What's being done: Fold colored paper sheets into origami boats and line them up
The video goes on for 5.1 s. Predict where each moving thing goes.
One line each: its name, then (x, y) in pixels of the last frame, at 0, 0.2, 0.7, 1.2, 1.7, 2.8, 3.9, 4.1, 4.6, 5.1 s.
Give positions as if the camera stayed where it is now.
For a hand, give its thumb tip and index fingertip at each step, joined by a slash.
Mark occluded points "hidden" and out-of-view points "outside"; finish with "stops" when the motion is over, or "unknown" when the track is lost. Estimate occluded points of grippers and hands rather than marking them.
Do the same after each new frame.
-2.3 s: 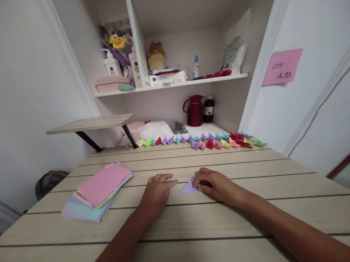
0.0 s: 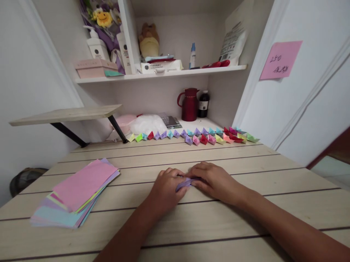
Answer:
lavender origami paper: (185, 183) (182, 185) (182, 185) (190, 165) (185, 173) (187, 183) stops
left hand: (186, 188)/(191, 184) (187, 188)/(190, 186) (188, 191)/(188, 187) (180, 172)/(174, 161) (182, 173)/(182, 175) (178, 178)/(184, 181) (175, 191)/(182, 185) (173, 189)/(181, 183) (180, 190)/(182, 183) (186, 186)/(181, 183)
right hand: (193, 183)/(187, 180) (188, 184)/(184, 180) (186, 179)/(184, 180) (191, 168)/(196, 167) (188, 175)/(190, 175) (190, 181)/(193, 181) (191, 186)/(189, 183) (195, 185)/(189, 182) (188, 182)/(187, 181) (188, 184)/(185, 182)

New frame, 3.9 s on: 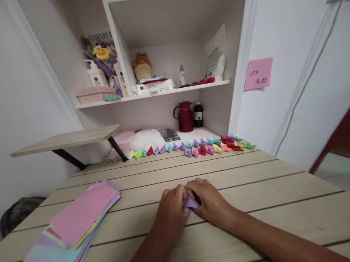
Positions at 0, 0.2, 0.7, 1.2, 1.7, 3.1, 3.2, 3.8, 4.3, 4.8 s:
lavender origami paper: (190, 203) (188, 202) (188, 202) (190, 203) (192, 206) (193, 201) (193, 202) (197, 220) (197, 221) (192, 216)
left hand: (179, 212)/(186, 204) (177, 210)/(184, 202) (184, 210)/(186, 202) (190, 205)/(184, 202) (180, 212)/(186, 203) (186, 208)/(187, 209) (185, 208)/(188, 210) (185, 212)/(191, 215) (178, 212)/(187, 206) (172, 204)/(179, 196)
right hand: (194, 204)/(193, 202) (199, 203)/(192, 200) (191, 199)/(191, 199) (191, 202)/(188, 201) (198, 206)/(192, 203) (193, 203)/(193, 202) (193, 203)/(192, 199) (199, 216)/(185, 212) (198, 215)/(187, 217) (194, 214)/(183, 215)

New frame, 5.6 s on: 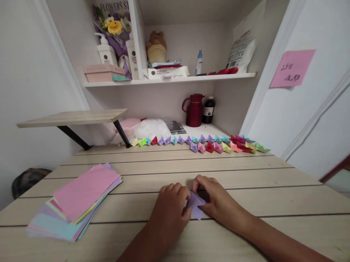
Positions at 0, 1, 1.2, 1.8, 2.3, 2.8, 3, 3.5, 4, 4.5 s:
lavender origami paper: (196, 204) (199, 210) (200, 210) (204, 201) (209, 196) (201, 192) (200, 190) (200, 192) (199, 193) (194, 182)
left hand: (188, 210)/(190, 204) (187, 211)/(194, 205) (186, 208)/(194, 204) (186, 212)/(195, 209) (185, 210)/(194, 207) (183, 200)/(184, 186) (183, 193)/(186, 183) (191, 198)/(195, 197) (188, 191)/(191, 198) (175, 179)/(179, 178)
right hand: (206, 204)/(196, 195) (201, 194)/(202, 200) (208, 215)/(195, 192) (204, 212)/(193, 201) (219, 179)/(222, 187) (201, 195)/(209, 200) (201, 192)/(210, 199) (200, 195)/(206, 201) (202, 188)/(207, 206) (201, 184)/(203, 200)

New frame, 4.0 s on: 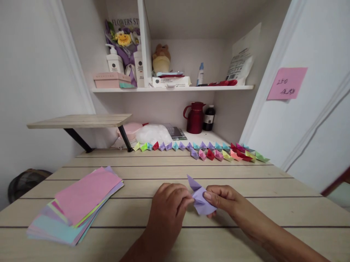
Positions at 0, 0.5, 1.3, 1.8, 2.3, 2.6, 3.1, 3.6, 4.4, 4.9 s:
lavender origami paper: (201, 199) (196, 188) (192, 195) (193, 192) (203, 206) (200, 207) (198, 197) (196, 205) (193, 199) (196, 204)
left hand: (190, 197)/(193, 204) (177, 184)/(181, 183) (196, 201)/(193, 196) (192, 203)/(194, 193) (201, 210)/(202, 210) (190, 193)/(190, 202) (191, 200)/(190, 193) (184, 208)/(192, 206) (180, 194)/(180, 182) (167, 213)/(174, 197)
right hand: (204, 194)/(209, 213) (203, 190)/(205, 207) (197, 193)/(196, 206) (205, 191)/(201, 176) (199, 200)/(199, 202) (201, 207)/(200, 198) (204, 196)/(205, 194) (210, 208)/(203, 203) (199, 205)/(192, 198) (203, 204)/(201, 202)

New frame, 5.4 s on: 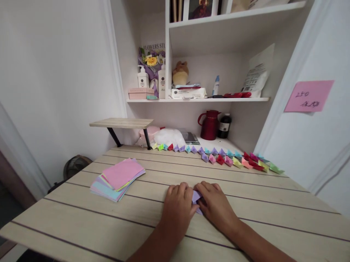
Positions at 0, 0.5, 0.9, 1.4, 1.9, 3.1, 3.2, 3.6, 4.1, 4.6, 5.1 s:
lavender origami paper: (196, 199) (192, 200) (192, 203) (191, 205) (192, 205) (192, 203) (192, 201) (188, 198) (189, 196) (190, 196) (191, 194)
left hand: (194, 206)/(193, 196) (183, 202)/(186, 202) (185, 204)/(189, 198) (183, 203)/(185, 203) (182, 204)/(187, 201) (187, 207)/(191, 201) (186, 204)/(190, 200) (183, 203)/(189, 199) (184, 202)/(189, 199) (183, 203)/(185, 203) (185, 201)/(185, 199)
right hand: (204, 200)/(196, 197) (203, 204)/(192, 199) (203, 206)/(190, 199) (199, 203)/(193, 205) (200, 204)/(191, 200) (201, 199)/(188, 189) (201, 202)/(190, 188) (194, 213)/(186, 195) (193, 196)/(194, 191) (193, 198)/(194, 196) (191, 199)/(192, 189)

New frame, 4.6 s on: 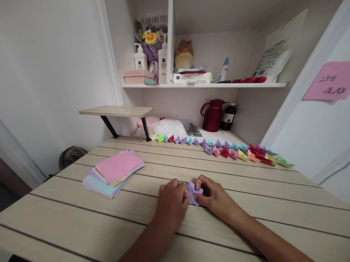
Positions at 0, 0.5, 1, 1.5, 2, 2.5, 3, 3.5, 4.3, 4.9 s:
lavender origami paper: (194, 192) (195, 189) (192, 189) (193, 184) (202, 184) (204, 187) (205, 188) stops
left hand: (186, 199)/(187, 199) (188, 197)/(188, 195) (192, 183)/(190, 186) (191, 178)/(189, 181) (186, 177)/(185, 179) (190, 184)/(195, 183) (194, 186)/(198, 185) (191, 186)/(199, 188) (190, 183)/(192, 177) (191, 186)/(197, 188)
right hand: (197, 195)/(198, 192) (195, 196)/(195, 185) (195, 195)/(193, 173) (198, 184)/(201, 194) (204, 177)/(204, 190) (204, 176)/(206, 193) (205, 176)/(206, 192) (201, 178)/(205, 196) stops

